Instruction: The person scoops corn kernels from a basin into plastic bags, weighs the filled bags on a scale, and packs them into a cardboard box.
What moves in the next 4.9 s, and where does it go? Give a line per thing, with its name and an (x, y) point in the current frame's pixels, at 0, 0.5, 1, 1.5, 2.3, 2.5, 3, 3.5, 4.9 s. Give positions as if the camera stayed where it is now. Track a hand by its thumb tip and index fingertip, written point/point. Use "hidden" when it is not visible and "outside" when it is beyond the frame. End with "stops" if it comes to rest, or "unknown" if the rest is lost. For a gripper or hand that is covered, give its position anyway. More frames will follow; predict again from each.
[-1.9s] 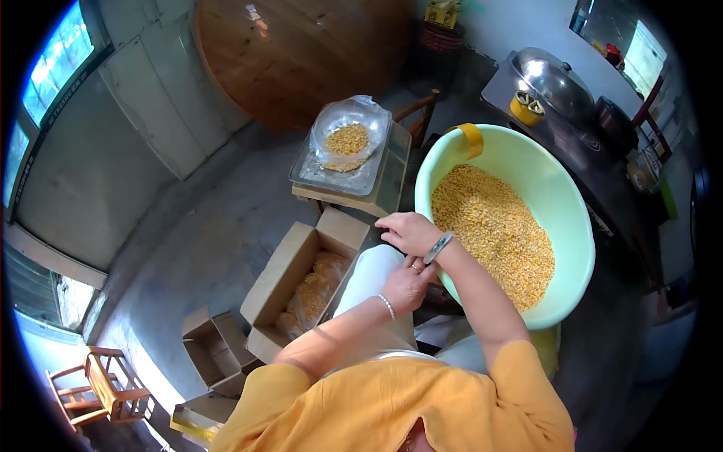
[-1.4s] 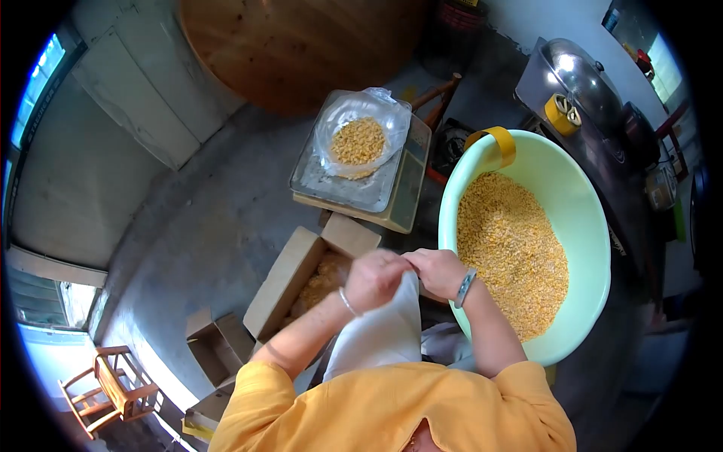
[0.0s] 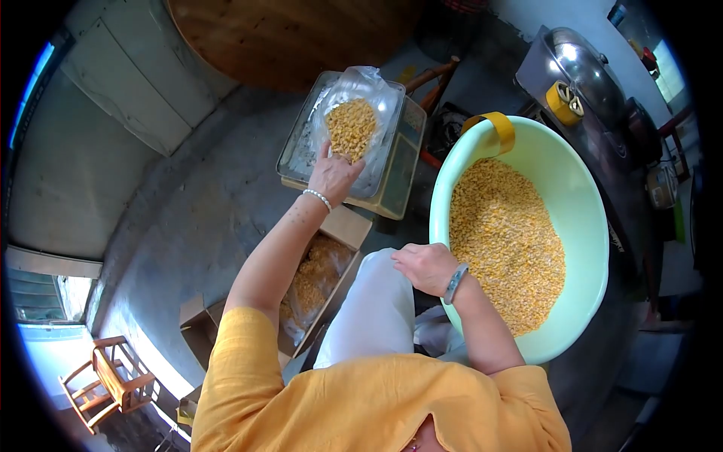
left hand: (343, 171)/(356, 166) (354, 170)/(338, 173) (359, 164)/(356, 159) (342, 158)/(341, 148) (390, 274)/(389, 271) (387, 272)/(389, 266) (392, 265)/(391, 263) (357, 122)/(354, 114) (355, 104)/(346, 109)

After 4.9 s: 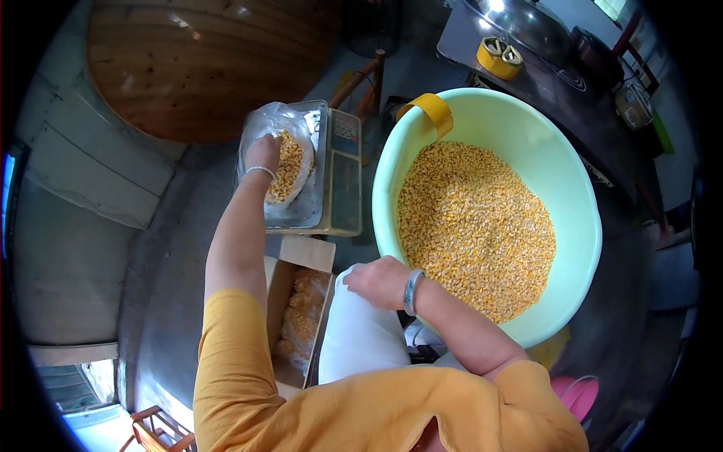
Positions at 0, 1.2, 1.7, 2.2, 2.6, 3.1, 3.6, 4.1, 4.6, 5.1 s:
left hand: (278, 139)/(272, 146) (443, 222)/(431, 218) (443, 224)/(429, 220) (447, 201)/(448, 194) (282, 156)/(273, 154) (292, 159)/(281, 161) (283, 152)/(282, 155) (289, 141)/(284, 146) (428, 198)/(416, 201) (431, 229)/(427, 228)
right hand: (363, 287)/(359, 286) (349, 291)/(340, 281) (351, 290)/(344, 283) (353, 294)/(351, 291) (354, 293)/(360, 290) (359, 290)/(360, 290) (361, 291)/(360, 290) (355, 291)/(351, 286) (357, 290)/(357, 290) (351, 290)/(342, 284)

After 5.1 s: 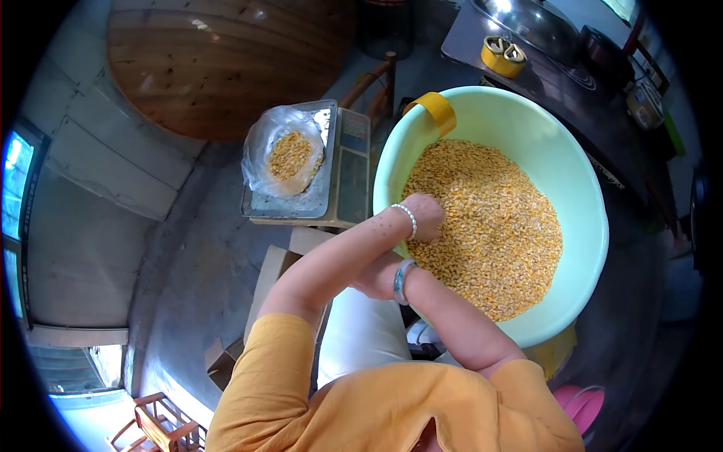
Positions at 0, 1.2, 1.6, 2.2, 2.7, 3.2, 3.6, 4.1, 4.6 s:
clear plastic bag of corn kernels: (285, 151) (285, 151) (285, 151) (287, 154) (291, 153) (280, 136) (292, 150) (394, 157) (512, 236)
left hand: (431, 222)/(428, 221) (263, 276)/(261, 266) (235, 206)/(235, 181) (262, 150)/(273, 133) (274, 111)/(280, 108) (234, 79)/(238, 74) (269, 87)/(278, 72) (456, 94)/(476, 78) (547, 209)/(547, 203)
right hand: (349, 275)/(341, 271) (350, 278)/(348, 275) (349, 276)/(355, 277) (349, 278)/(349, 276) (352, 277)/(355, 278) (354, 276)/(357, 278) (353, 276)/(362, 278) (403, 295)/(398, 293) (544, 270)/(564, 248)

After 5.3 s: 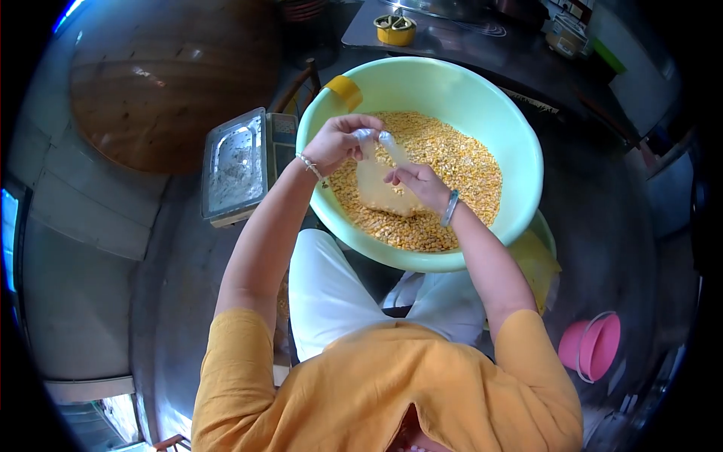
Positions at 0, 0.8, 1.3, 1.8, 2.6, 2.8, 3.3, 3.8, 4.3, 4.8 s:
clear plastic bag of corn kernels: (386, 182) (398, 191) (398, 183) (400, 187) (393, 198) (395, 196) (394, 199) (397, 196) (399, 196) (405, 195)
left hand: (372, 134)/(380, 128) (342, 186)/(356, 165) (348, 149)/(337, 128) (384, 152)/(393, 155) (384, 170)/(382, 175) (374, 157)/(376, 158) (389, 144)/(389, 150) (386, 136)/(387, 134) (417, 151)/(413, 145) (416, 181)/(390, 136)
right hand: (394, 176)/(386, 175) (419, 154)/(414, 164) (431, 149)/(425, 156) (429, 149)/(420, 157) (402, 165)/(398, 179) (401, 153)/(397, 167) (387, 171)/(390, 180) (405, 157)/(402, 166) (397, 180)/(402, 179) (411, 148)/(403, 166)

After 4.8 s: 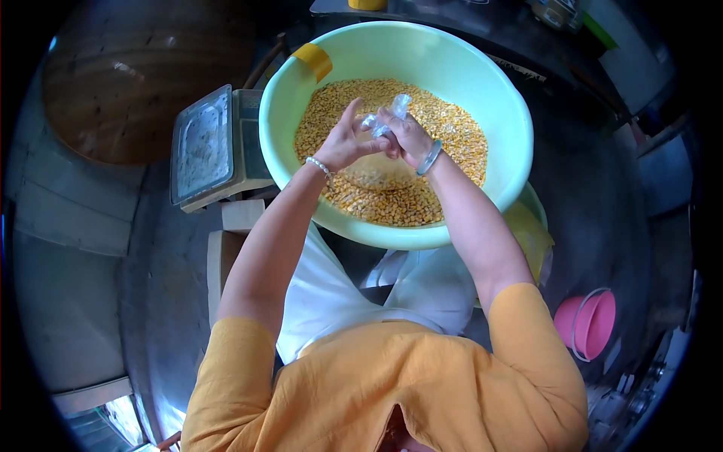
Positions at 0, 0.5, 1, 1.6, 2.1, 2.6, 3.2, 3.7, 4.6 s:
clear plastic bag of corn kernels: (378, 163) (375, 165) (376, 163) (372, 164) (374, 166) (374, 162) (385, 169) (375, 170) (261, 160)
left hand: (388, 145)/(359, 99) (364, 142)/(365, 140) (365, 128)/(371, 130) (362, 128)/(365, 125) (341, 142)/(342, 142) (351, 120)/(350, 117) (378, 148)/(374, 141) (384, 145)/(385, 140) (238, 99)/(252, 91)
right hand: (379, 108)/(372, 130) (380, 126)/(373, 138) (372, 137)/(371, 131) (369, 129)/(367, 126) (383, 137)/(380, 137) (382, 118)/(385, 130) (374, 129)/(377, 138) (377, 125)/(377, 132) (413, 94)/(398, 101)

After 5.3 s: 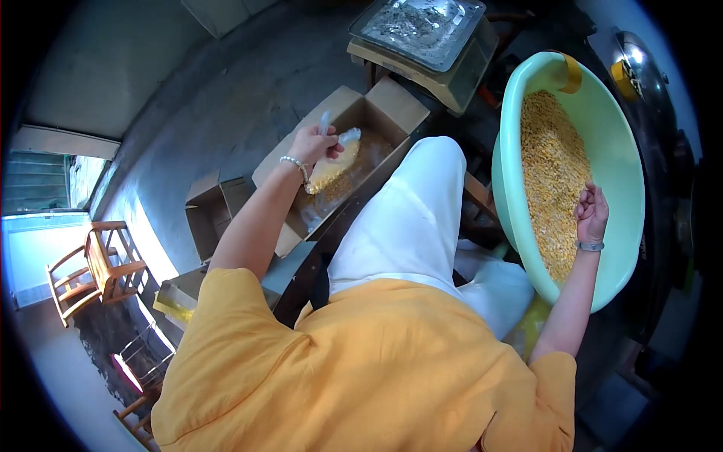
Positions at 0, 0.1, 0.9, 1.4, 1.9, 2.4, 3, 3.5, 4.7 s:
clear plastic bag of corn kernels: (332, 164) (330, 168) (322, 186) (365, 153) (369, 149) (369, 149) (375, 147) (369, 150) (368, 150)
left hand: (335, 136)/(338, 135) (333, 148)/(332, 149) (320, 170)/(322, 178) (353, 125)/(356, 125) (353, 131)/(354, 130) (352, 133)/(349, 133) (360, 127)/(364, 127) (360, 148)/(357, 146) (376, 163)/(367, 162)
right hand: (599, 188)/(588, 182) (598, 188)/(587, 183) (586, 188)/(578, 184) (578, 188)/(570, 187) (567, 189)/(560, 189) (552, 195)/(547, 196) (546, 198)/(541, 199) (545, 200)/(539, 200) (548, 205)/(545, 203)

